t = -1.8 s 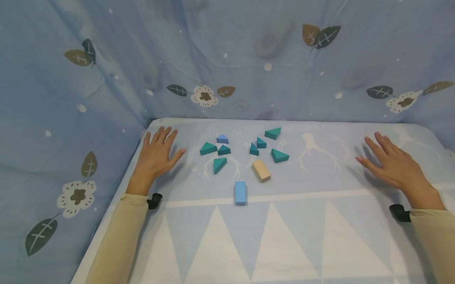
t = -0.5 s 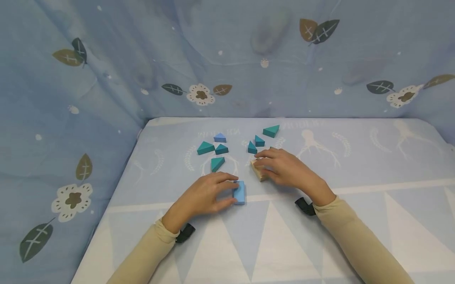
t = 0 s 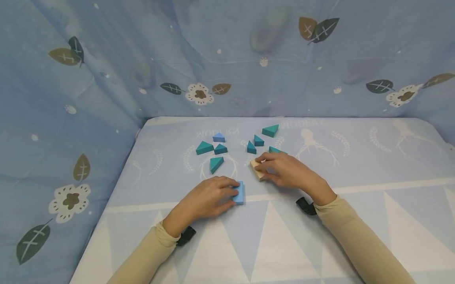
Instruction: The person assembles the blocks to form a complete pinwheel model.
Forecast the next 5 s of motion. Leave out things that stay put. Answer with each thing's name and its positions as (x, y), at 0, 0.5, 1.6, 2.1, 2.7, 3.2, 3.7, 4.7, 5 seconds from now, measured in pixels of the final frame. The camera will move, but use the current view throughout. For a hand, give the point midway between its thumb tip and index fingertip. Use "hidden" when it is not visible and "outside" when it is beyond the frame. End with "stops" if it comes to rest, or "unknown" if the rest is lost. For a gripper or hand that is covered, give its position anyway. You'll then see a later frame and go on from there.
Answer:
natural wood rectangular block: (257, 170) (256, 169) (250, 167) (248, 167) (245, 168) stops
left hand: (235, 200) (236, 198) (239, 196) (240, 197) (240, 197) (241, 197) (240, 198) (243, 191) (244, 190)
right hand: (258, 175) (256, 175) (251, 172) (251, 174) (248, 176) (247, 177) (248, 177) (248, 150) (248, 150)

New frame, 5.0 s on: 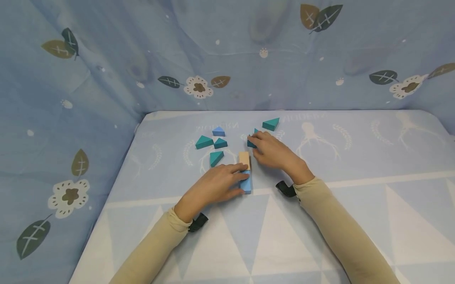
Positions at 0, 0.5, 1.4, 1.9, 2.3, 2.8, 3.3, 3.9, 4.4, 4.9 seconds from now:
small teal triangular block: (251, 142) (248, 143) (244, 146) stops
right hand: (248, 144) (248, 146) (242, 150) (240, 153) (241, 153) (243, 153) (251, 142) (253, 136) (256, 130) (270, 127)

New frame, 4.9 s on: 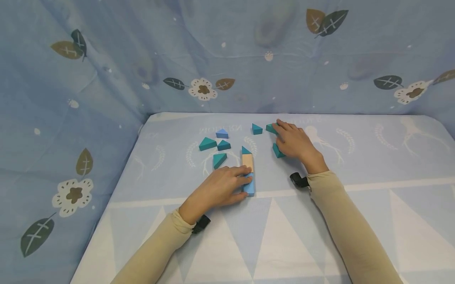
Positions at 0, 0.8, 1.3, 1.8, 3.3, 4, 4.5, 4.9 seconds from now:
large teal triangular block: (272, 129) (271, 135) (268, 137) (262, 139) (251, 147) stops
right hand: (273, 130) (271, 136) (266, 139) (260, 143) (248, 152) (247, 153) (247, 154) (242, 158)

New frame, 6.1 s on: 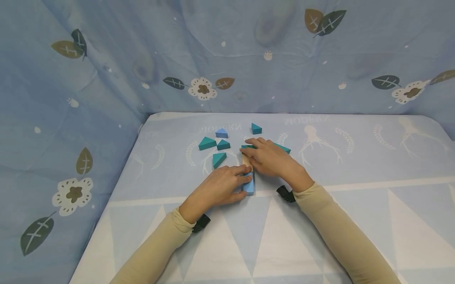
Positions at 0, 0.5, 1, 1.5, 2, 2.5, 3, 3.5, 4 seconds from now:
small teal triangular block: (256, 129) (255, 128) (254, 130) (249, 135) (246, 136) (246, 138) (246, 141) stops
right hand: (243, 154) (252, 134) (252, 134) (248, 139) (245, 139) (243, 138) (245, 141) (245, 143) (244, 145)

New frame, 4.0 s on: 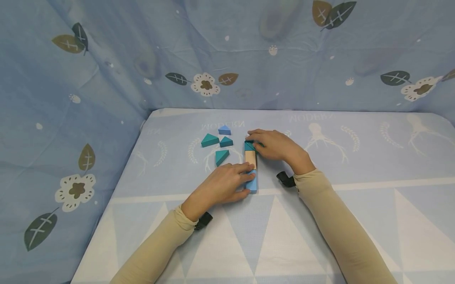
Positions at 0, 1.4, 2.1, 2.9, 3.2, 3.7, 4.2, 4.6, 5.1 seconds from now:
large teal triangular block: hidden hidden (281, 147) (278, 141) (276, 136) (268, 128) (264, 125) (262, 125) (260, 125)
right hand: (248, 143) (261, 131) (283, 154) (280, 147) (277, 142) (269, 132) (266, 131) (264, 132) (261, 133)

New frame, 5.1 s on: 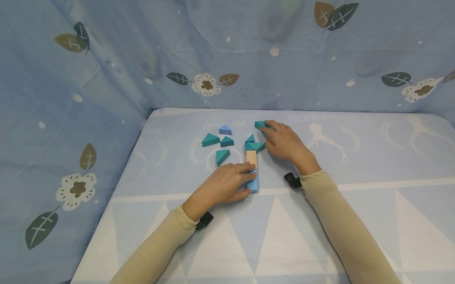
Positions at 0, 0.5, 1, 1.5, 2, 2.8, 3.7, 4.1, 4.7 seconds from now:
large teal triangular block: (261, 125) (260, 127) (260, 126) (255, 127) (252, 129) (250, 132) stops
right hand: (262, 133) (262, 132) (259, 132) (254, 134) (250, 137) (247, 141) (246, 143) (244, 145) (244, 147)

